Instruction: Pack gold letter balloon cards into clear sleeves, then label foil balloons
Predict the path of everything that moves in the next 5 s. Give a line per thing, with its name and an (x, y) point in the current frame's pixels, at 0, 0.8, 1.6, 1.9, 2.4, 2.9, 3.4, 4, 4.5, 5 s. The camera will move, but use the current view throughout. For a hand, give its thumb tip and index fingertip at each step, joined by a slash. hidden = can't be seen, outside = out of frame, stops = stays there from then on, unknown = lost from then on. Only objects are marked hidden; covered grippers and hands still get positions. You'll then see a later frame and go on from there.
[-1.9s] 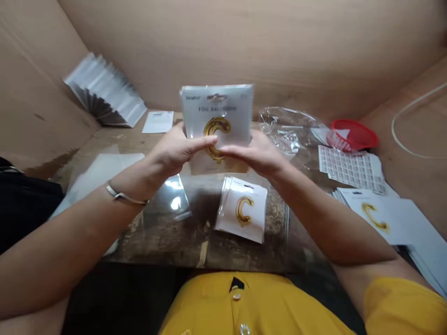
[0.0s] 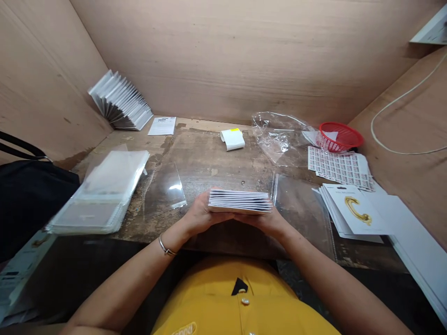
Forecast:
stack of gold letter C balloon cards: (240, 202) (217, 174) (234, 206) (233, 200) (252, 222) outside outside (438, 284) (254, 231) (251, 228)
clear plastic sleeve: (303, 212) (303, 212) (303, 212) (303, 212) (303, 212) (303, 212) (301, 219) (233, 178) (214, 180) (213, 177)
left hand: (233, 216)/(227, 200) (252, 196)/(232, 179) (229, 216)/(218, 196) (226, 214)/(223, 197) (249, 215)/(253, 209) (302, 224)/(303, 215) (305, 238)/(301, 233) (246, 198)/(237, 201) (222, 200)/(223, 201) (221, 195)/(221, 197)
right hand: (233, 218)/(233, 205) (233, 192)/(230, 189) (231, 215)/(233, 202) (228, 209)/(229, 201) (268, 214)/(261, 205) outside outside outside/(446, 264) (261, 216)/(253, 209) (250, 216)/(247, 212)

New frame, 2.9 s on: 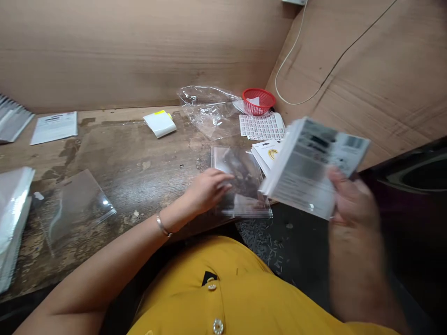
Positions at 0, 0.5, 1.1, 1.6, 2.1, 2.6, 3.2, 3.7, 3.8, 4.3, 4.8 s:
stack of gold letter C balloon cards: (314, 168) (331, 199) (309, 192) (188, 209) (189, 207) (187, 212) (184, 212) (175, 218) (175, 220) (178, 210) (175, 199)
clear plastic sleeve: (239, 181) (240, 181) (154, 165) (144, 175) (142, 172) (123, 181) (138, 169) (139, 168) (144, 167) (136, 163) (122, 152)
left hand: (232, 186)/(234, 177) (243, 196)/(241, 194) (170, 181)/(166, 187) (159, 192)/(161, 192) (155, 188)/(158, 189) (148, 182)/(158, 181) (151, 190)/(161, 185) (155, 185)/(164, 180) (160, 188)/(167, 183) (152, 183)/(166, 172) (141, 183)/(160, 173)
right hand: (321, 166)/(319, 160) (347, 194)/(345, 190) (320, 181)/(313, 176) (187, 193)/(186, 188) (183, 197)/(186, 194) (182, 198)/(185, 196) (181, 199)/(181, 196) (173, 207)/(166, 186) (173, 208)/(167, 191) (174, 201)/(172, 177) (168, 189)/(167, 171)

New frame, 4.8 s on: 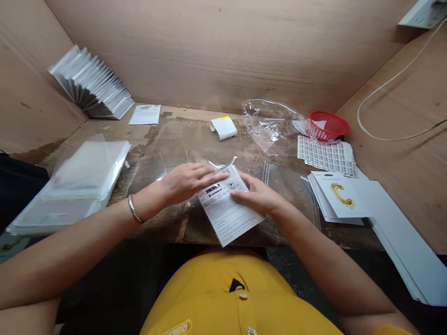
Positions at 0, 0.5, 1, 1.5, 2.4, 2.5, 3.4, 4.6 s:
stack of gold letter C balloon cards: (230, 205) (239, 210) (234, 215) (232, 221) (215, 191) (213, 184) (221, 197) (212, 164)
clear plastic sleeve: (199, 149) (225, 141) (213, 151) (205, 151) (188, 113) (199, 120) (218, 182) (219, 182)
left hand: (204, 180)/(224, 175) (204, 176)/(198, 165) (194, 191)/(194, 188) (188, 201)/(194, 197) (198, 188)/(193, 173) (205, 182)/(196, 176) (213, 219)/(214, 202) (227, 245)/(233, 227)
right hand: (230, 194)/(226, 175) (241, 197)/(238, 177) (238, 201)/(235, 184) (232, 203)/(231, 194) (222, 198)/(227, 176) (223, 194)/(228, 172) (238, 221)/(230, 196) (236, 203)/(244, 199)

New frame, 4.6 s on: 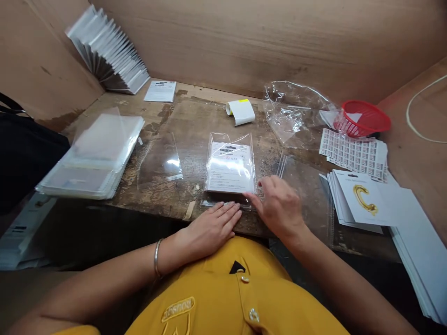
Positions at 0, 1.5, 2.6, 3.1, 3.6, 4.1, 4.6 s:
stack of gold letter C balloon cards: (230, 167) (230, 167) (230, 167) (229, 149) (220, 149) stops
clear plastic sleeve: (230, 168) (224, 156) (225, 153) (229, 155) (222, 158) (221, 160) (220, 161)
left hand: (232, 231)/(240, 215) (244, 224)/(234, 191) (246, 219)/(239, 191) (247, 217)/(237, 187) (247, 213)/(238, 192) (218, 182)/(225, 176) (208, 192)/(217, 189)
right hand: (246, 192)/(254, 188) (227, 168)/(227, 168) (214, 167)/(218, 163) (236, 168)/(233, 152) (242, 167)/(236, 155) (246, 179)/(237, 170) (238, 187)/(229, 182)

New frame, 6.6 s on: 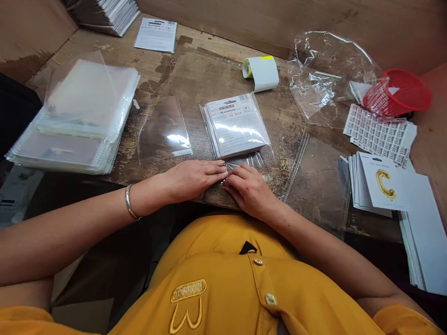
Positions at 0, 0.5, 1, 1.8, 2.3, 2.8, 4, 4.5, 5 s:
stack of gold letter C balloon cards: (236, 126) (236, 126) (236, 126) (236, 126) (236, 126) (247, 143) (239, 146) (244, 152) (244, 152)
clear plastic sleeve: (237, 136) (244, 145) (247, 146) (242, 149) (246, 144) (243, 144) (238, 146) (244, 152) (244, 152)
thin clear adhesive liner strip: (237, 174) (302, 221) hidden hidden hidden hidden hidden hidden hidden
left hand: (211, 182)/(227, 177) (220, 178)/(222, 174) (223, 175)/(228, 174) (219, 179)/(230, 175) (221, 176)/(225, 175) (223, 159)/(220, 165) (207, 149)/(208, 146) (224, 166)/(213, 144) (220, 175)/(214, 150)
right hand: (226, 185)/(227, 190) (327, 247)/(328, 256) unknown

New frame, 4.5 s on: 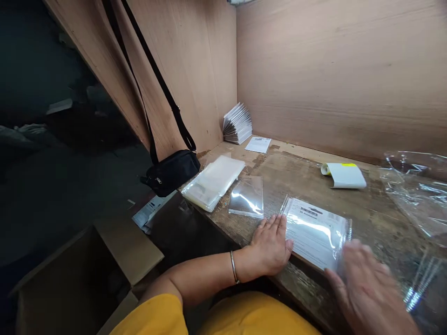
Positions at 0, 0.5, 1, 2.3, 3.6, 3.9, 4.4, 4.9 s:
roll of yellow labels on white backing: (344, 175) (344, 175) (343, 170) (339, 188) (340, 182) stops
yellow barcode sticker: hidden hidden hidden (344, 174) (342, 240) (331, 242) (318, 243) (316, 243)
left hand: (292, 240)/(285, 216) (287, 248)/(284, 222) (343, 172)/(338, 174) (353, 176)/(349, 174) (297, 254)/(311, 253) (299, 256)/(309, 252) stops
right hand: (322, 266)/(338, 238) (365, 277)/(379, 258) (344, 165)/(348, 167) (348, 181)/(348, 180) (344, 233)/(351, 240) (331, 236)/(337, 242) (320, 239)/(324, 245) (322, 233)/(321, 228)

